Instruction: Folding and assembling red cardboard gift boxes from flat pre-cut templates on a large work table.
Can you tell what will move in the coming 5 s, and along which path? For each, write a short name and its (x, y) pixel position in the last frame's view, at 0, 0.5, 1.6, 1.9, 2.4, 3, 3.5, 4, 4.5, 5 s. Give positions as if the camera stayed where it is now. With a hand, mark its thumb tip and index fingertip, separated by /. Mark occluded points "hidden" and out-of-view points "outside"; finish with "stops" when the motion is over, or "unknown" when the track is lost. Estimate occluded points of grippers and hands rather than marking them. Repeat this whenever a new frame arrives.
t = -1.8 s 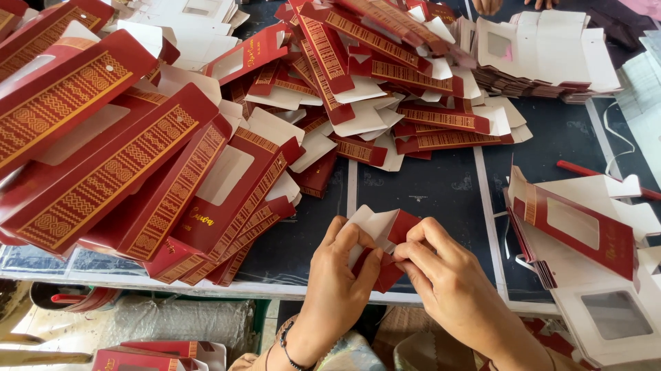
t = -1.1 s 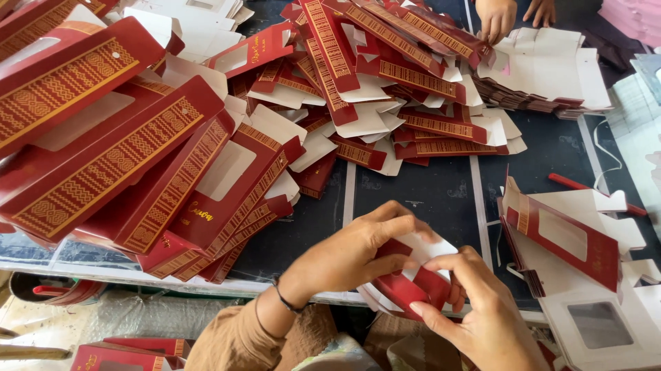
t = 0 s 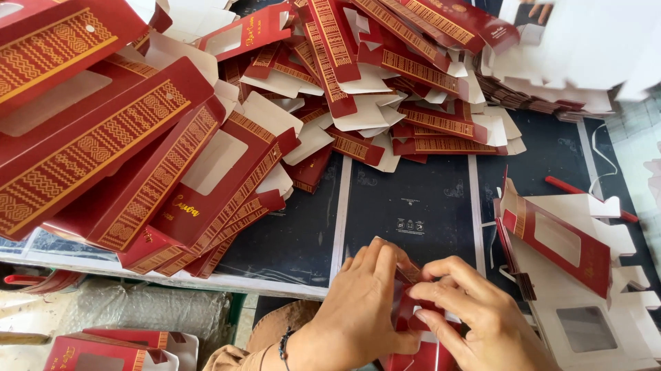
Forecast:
red cardboard gift box: (413, 322) (415, 303) (417, 295) (417, 291) (422, 294) (426, 293) (423, 295) (422, 297) (423, 305) (408, 279)
left hand: (411, 337)/(408, 271) (400, 307)/(405, 262) (405, 314)/(417, 262) (402, 298)/(416, 251) (402, 286)/(411, 249) (409, 285)/(410, 252) (400, 292)/(400, 269) (405, 284)/(398, 295) (423, 294)/(420, 291) (401, 267)/(397, 265)
right hand: (421, 311)/(413, 298) (443, 300)/(445, 296) (438, 288)/(447, 309) (437, 287)/(445, 303) (434, 286)/(443, 305) (433, 288)/(443, 305) (433, 292)/(442, 309) (431, 300)/(448, 315) (432, 311)/(448, 297) (431, 302)/(435, 289)

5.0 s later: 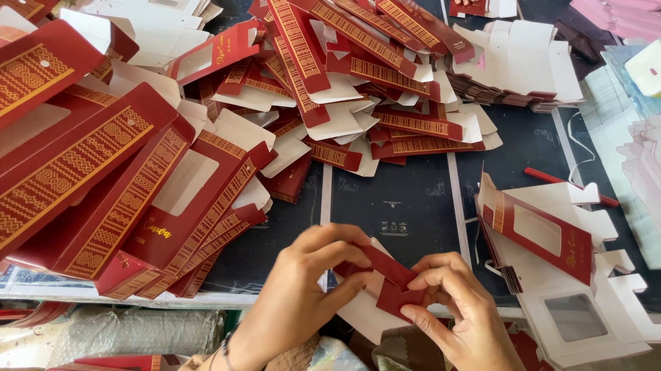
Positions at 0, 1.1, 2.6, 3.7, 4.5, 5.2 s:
red cardboard gift box: (380, 286) (385, 276) (361, 254) stops
left hand: (368, 276)/(364, 274) (363, 282)/(350, 289) (354, 264)/(348, 250) (356, 249)/(349, 254) (357, 250)/(352, 255) (356, 261)/(351, 252)
right hand: (408, 307)/(412, 294) (403, 300)/(399, 294) (380, 269)/(386, 269) (376, 262)/(380, 264) (380, 268)/(378, 273) (368, 269)/(369, 271)

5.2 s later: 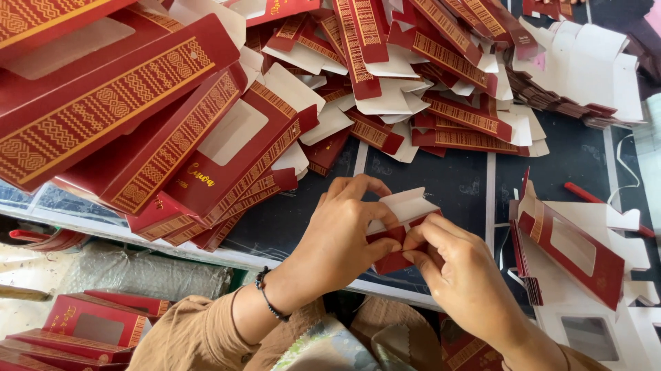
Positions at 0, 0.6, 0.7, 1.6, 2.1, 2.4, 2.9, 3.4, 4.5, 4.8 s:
red cardboard gift box: (399, 235) (403, 231) (399, 232) (397, 225) (398, 224) (389, 230) (390, 226) (382, 230) (372, 225) (369, 229)
left hand: (395, 244)/(391, 234) (391, 232)/(382, 238) (386, 237)/(387, 237) (390, 235)/(391, 236) (384, 231)/(391, 238) (368, 236)/(377, 238) (377, 232)/(380, 236) (366, 237)/(374, 228) (21, 247)/(32, 225) outside
right hand: (406, 255)/(407, 256) (403, 250)/(405, 257) (402, 253)/(405, 257) (400, 248)/(398, 251) (399, 246)/(396, 249) (396, 250)/(395, 252) (392, 247)/(393, 251) (396, 244)/(396, 249) (403, 228)/(405, 232) (400, 225)/(402, 231)

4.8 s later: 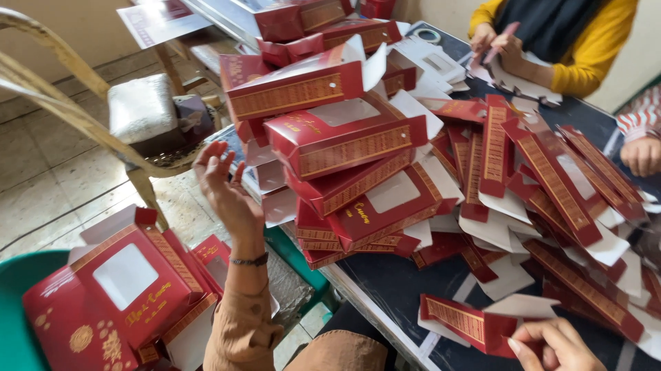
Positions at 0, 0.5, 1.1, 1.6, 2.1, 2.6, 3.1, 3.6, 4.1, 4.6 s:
red cardboard gift box: (479, 326) (496, 325) (504, 325) (522, 335) (533, 356) (550, 365) outside outside outside outside
left hand: (217, 164)/(218, 150) (489, 347)/(499, 333) (501, 363)/(514, 324) (491, 353)/(507, 331) (515, 342)/(535, 327) (542, 355)/(551, 330) (549, 349)/(554, 331) (550, 346)/(549, 339) (548, 351)/(548, 344) (556, 354)/(550, 344)
right hand: (515, 339)/(514, 346) (509, 344)/(513, 347) (510, 345)/(514, 350) (517, 358)/(565, 331) outside outside (547, 369)/(547, 336) outside/(559, 345) outside/(546, 354) outside/(543, 360)

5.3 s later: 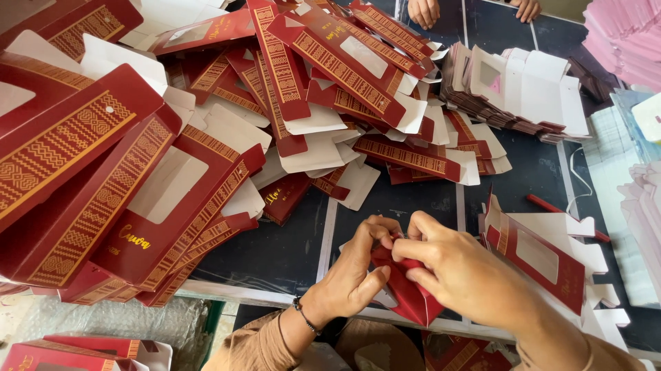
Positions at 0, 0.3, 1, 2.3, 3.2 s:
red cardboard gift box: (407, 284) (404, 284) (409, 293) (406, 269) (388, 268)
left hand: (387, 263)/(387, 247) (375, 258)/(384, 241) (380, 261)/(402, 245) (374, 246)/(392, 228) (313, 252)/(319, 223)
right hand: (410, 270)/(405, 270) (403, 279)/(388, 252) (398, 272)/(408, 261) (425, 308)/(438, 251) (435, 299)/(422, 276)

